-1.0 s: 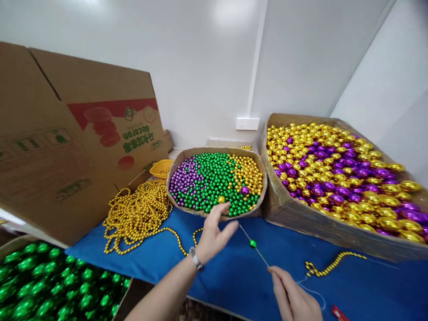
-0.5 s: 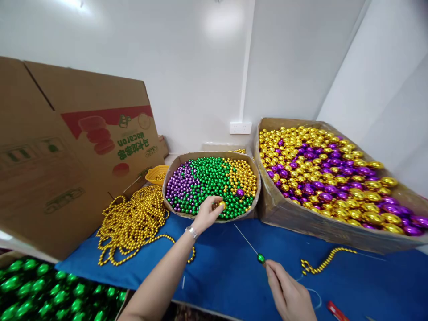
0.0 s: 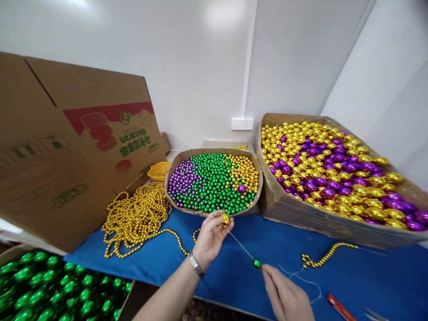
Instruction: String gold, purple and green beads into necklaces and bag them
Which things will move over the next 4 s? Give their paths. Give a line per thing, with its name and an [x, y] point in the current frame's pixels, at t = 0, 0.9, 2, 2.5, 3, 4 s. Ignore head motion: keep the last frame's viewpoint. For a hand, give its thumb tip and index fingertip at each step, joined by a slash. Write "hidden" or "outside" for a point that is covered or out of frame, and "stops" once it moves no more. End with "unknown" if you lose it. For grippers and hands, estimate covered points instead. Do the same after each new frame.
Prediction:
long needle with thread: [245, 250] [245, 247] [246, 248] [244, 235] [243, 239] [241, 243]
small green bead: [257, 263] [256, 260] [252, 255] [256, 252] stops
medium gold bead: [225, 219] [228, 225] [239, 239] [248, 241] [248, 244] [244, 244]
left hand: [223, 216]/[223, 211] [230, 226]/[225, 220] [245, 247]/[233, 228] [225, 223]/[225, 211] [199, 191]/[197, 187] [228, 226]/[228, 220]
right hand: [268, 277]/[261, 265] [266, 275]/[260, 263] [262, 269]/[255, 259] [263, 261]/[258, 259] [263, 264]/[257, 260] [265, 268]/[258, 257]

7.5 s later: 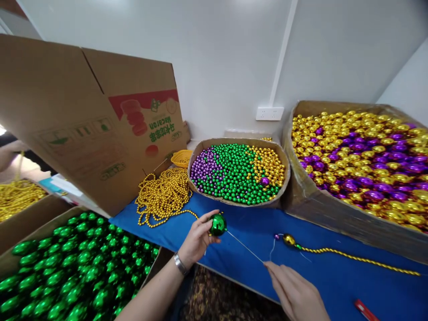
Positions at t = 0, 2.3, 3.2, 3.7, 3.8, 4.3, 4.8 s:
long needle with thread: [245, 247] hidden [259, 229] [264, 229] [265, 227] [272, 222] [273, 224]
large green bead: [217, 225] hidden [266, 238] [271, 238] [273, 237] [279, 232] [279, 234]
left hand: [213, 222]/[218, 211] [216, 170]/[214, 167] [241, 169]/[242, 167] [253, 172]/[258, 173] [255, 172]/[260, 171] [261, 198]/[263, 195] [265, 210]/[266, 204]

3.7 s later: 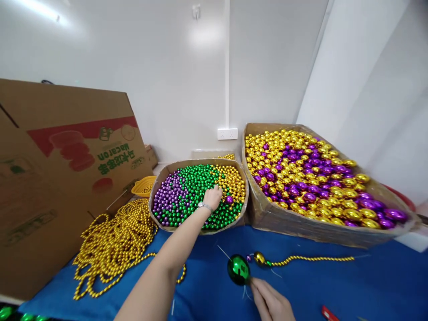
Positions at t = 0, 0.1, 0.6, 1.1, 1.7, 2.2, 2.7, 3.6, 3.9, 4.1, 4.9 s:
long needle with thread: [231, 259] [231, 257] [236, 250] [238, 251] [237, 255] [235, 259] [242, 259] [239, 244] [238, 247] [240, 251] [238, 255]
large green bead: [238, 269] [239, 268] [243, 263] [243, 264] [243, 268] [240, 267] [242, 277] [252, 286] stops
small gold bead: hidden hidden [221, 227] [223, 236] [221, 236] [226, 247] hidden hidden hidden hidden hidden
medium purple bead: [229, 200] [229, 200] [229, 200] [229, 200] [229, 200] [229, 200] [229, 200] [224, 215] [226, 221] [229, 232] [227, 237]
left hand: [217, 194]/[222, 194] [219, 194]/[223, 193] [220, 227]/[223, 223] [225, 240]/[227, 232] [224, 238]/[223, 230] [229, 249]/[227, 237] [237, 243]/[240, 241] [223, 211]/[223, 207] [226, 220]/[225, 213] [230, 233]/[229, 222] [228, 238]/[226, 228]
right hand: [255, 288]/[246, 284] [257, 287]/[247, 282] [259, 285]/[252, 276] [261, 288]/[253, 279] [262, 293]/[253, 282] [257, 290]/[250, 280] [251, 270]/[245, 256] [253, 274]/[244, 263] [251, 275]/[242, 265] [250, 275]/[241, 267] [250, 279]/[242, 270]

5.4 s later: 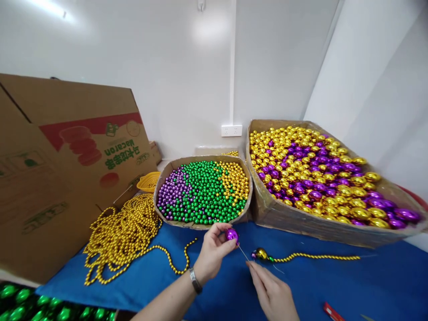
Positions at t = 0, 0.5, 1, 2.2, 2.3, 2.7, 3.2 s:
long needle with thread: [242, 251] [242, 238] [247, 237] [236, 243] [236, 244] [233, 254] [239, 263]
medium purple bead: [231, 236] [248, 249] [252, 247] [244, 258] [243, 258] [238, 266] [241, 283]
small green bead: hidden hidden hidden [223, 222] [224, 223] [226, 241] hidden
left hand: [235, 238]/[230, 226] [230, 224]/[231, 217] [233, 203]/[234, 202] [221, 220]/[224, 218] [222, 221]/[224, 218] [229, 242]/[227, 232] [232, 249]/[234, 249]
right hand: [253, 272]/[245, 263] [256, 269]/[247, 256] [260, 267]/[252, 256] [255, 278]/[246, 265] [255, 278]/[246, 265] [249, 284]/[239, 274] [244, 272]/[236, 264]

